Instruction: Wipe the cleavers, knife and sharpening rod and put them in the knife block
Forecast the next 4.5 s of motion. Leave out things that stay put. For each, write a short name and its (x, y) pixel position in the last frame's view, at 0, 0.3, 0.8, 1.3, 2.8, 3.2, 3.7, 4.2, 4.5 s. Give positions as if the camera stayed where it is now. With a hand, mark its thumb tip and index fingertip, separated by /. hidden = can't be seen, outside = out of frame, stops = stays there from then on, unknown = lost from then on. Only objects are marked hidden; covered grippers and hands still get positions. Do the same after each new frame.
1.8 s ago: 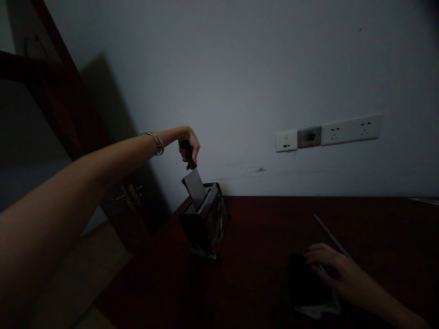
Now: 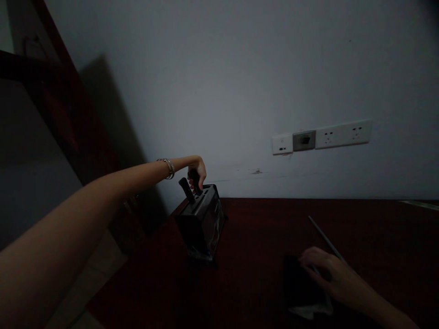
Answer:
black-handled sharpening rod: (340, 255) (340, 255) (340, 255) (340, 255) (340, 255) (340, 255) (340, 255) (340, 255) (353, 268)
left hand: (201, 191)/(196, 191) (202, 194)/(198, 194) (203, 197)/(196, 197) (202, 196)/(199, 195) (225, 175)/(222, 173) (289, 190)/(286, 192) (308, 250)/(314, 256) (298, 243)/(303, 248) (297, 243)/(301, 247)
right hand: (307, 269)/(300, 268) (307, 269)/(301, 269) (307, 269)/(301, 270) (306, 270)/(301, 270) (304, 268)/(300, 271) (323, 252)/(313, 250) (362, 244)/(357, 248) (370, 264)/(372, 269) (356, 266)/(375, 278)

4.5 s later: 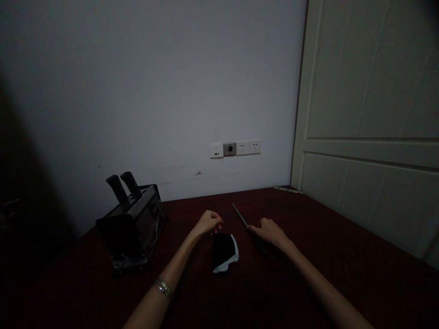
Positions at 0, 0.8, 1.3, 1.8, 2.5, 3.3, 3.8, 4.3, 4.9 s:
black-handled sharpening rod: (247, 227) (247, 225) (247, 225) (234, 207) (221, 201) (211, 203) (208, 204) (209, 205) (212, 207)
black cloth with white edge: (224, 253) (224, 253) (224, 253) (224, 253) (224, 253) (226, 254) (227, 253) (229, 217) (224, 184)
left hand: (221, 222)/(223, 224) (221, 222)/(222, 226) (222, 221)/(224, 226) (231, 210)/(232, 220) (225, 201)/(228, 209) (213, 204)/(216, 213) (211, 204)/(214, 215) (211, 206)/(214, 216) (214, 210)/(217, 219)
right hand: (250, 227)/(258, 231) (252, 238)/(257, 235) (253, 236)/(256, 236) (240, 220)/(242, 224) (222, 216)/(225, 216) (223, 243)/(225, 233) (222, 251)/(221, 241) (228, 210)/(226, 210) (225, 180)/(222, 182)

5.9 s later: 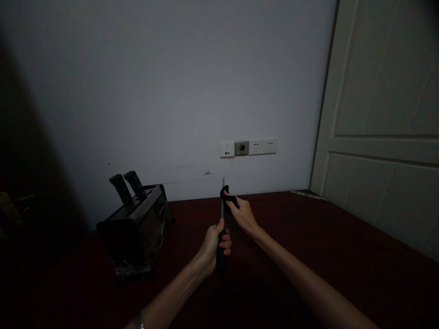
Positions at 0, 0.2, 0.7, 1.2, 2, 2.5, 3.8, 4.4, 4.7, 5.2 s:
black cloth with white edge: (230, 200) (230, 206) (233, 219) (237, 223) (239, 224) (244, 214) stops
left hand: (223, 218)/(227, 230) (223, 215)/(226, 229) (225, 219)/(229, 231) (222, 216)/(227, 227) (224, 217)/(229, 228) (223, 212)/(226, 225) (227, 218)/(224, 230) (226, 218)/(225, 230) (224, 216)/(226, 227) (216, 215)/(223, 222)
right hand: (228, 200)/(223, 193) (229, 206)/(223, 198) (234, 217)/(226, 215) (237, 215)/(237, 226) (240, 216)/(242, 225) (252, 204)/(250, 210) stops

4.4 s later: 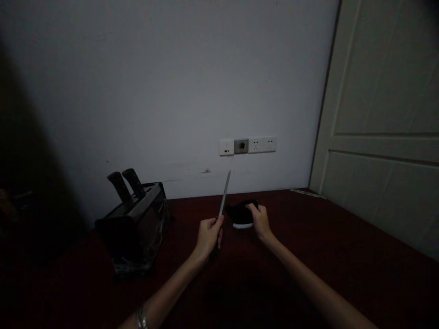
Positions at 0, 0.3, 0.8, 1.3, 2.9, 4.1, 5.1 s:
black-handled sharpening rod: (222, 209) (220, 209) (220, 208) (224, 207) (225, 214) (227, 219) (219, 211)
black cloth with white edge: (242, 214) (242, 214) (242, 214) hidden hidden (229, 180) (219, 205)
left hand: (224, 216)/(224, 228) (223, 214)/(224, 224) (215, 213)/(222, 220) (223, 213)/(220, 215) (227, 220)/(222, 228) (230, 226)/(225, 237) (221, 220)/(216, 227)

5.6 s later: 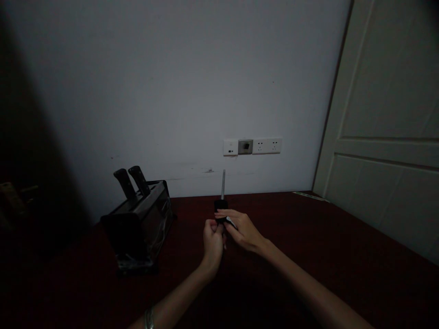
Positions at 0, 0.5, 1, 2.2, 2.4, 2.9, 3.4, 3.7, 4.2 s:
black-handled sharpening rod: (222, 210) (215, 201) (218, 200) (221, 199) (220, 200) (220, 197) (222, 196) (221, 197) (224, 202)
black cloth with white edge: (222, 209) (243, 201) (249, 199) (238, 210) (234, 214) (234, 214) (236, 213) (239, 211) (242, 210)
left hand: (223, 221)/(219, 226) (218, 210)/(215, 215) (223, 212)/(221, 217) (226, 217)/(224, 223) (225, 218)/(224, 221) (224, 218)/(224, 221) (224, 220)/(226, 222) (227, 218)/(225, 223) (231, 221)/(228, 230)
right hand: (225, 225)/(214, 218) (258, 192)/(251, 192) (262, 191)/(256, 190) (235, 209)/(230, 205) (228, 214)/(225, 206) (231, 218)/(222, 209) (232, 217)/(225, 212) (235, 212)/(228, 208) (239, 210)/(233, 209)

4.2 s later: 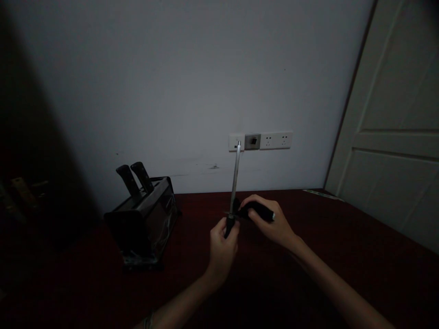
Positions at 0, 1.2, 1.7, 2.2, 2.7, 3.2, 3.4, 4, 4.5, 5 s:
black-handled sharpening rod: (233, 200) (238, 201) (229, 200) (232, 198) (232, 198) (238, 199) (236, 197) (227, 202) (231, 201) (228, 210)
black cloth with white edge: (254, 210) (271, 193) (258, 200) (251, 215) (253, 215) (263, 202) (263, 199) (253, 205) (250, 214) (249, 224)
left hand: (240, 221)/(237, 230) (243, 225)/(238, 230) (234, 218)/(236, 224) (235, 222)/(239, 226) (234, 223)/(240, 227) (240, 225)/(243, 226) (243, 224)/(236, 227) (233, 217)/(234, 224) (235, 222)/(236, 234) (229, 232)/(232, 243)
right hand: (249, 211)/(243, 209) (271, 185)/(274, 184) (254, 198)/(255, 194) (245, 219)/(239, 214) (246, 220)/(241, 216) (257, 202)/(253, 198) (261, 193)/(259, 188) (249, 208)/(247, 201) (244, 221)/(241, 214) (247, 230)/(242, 225)

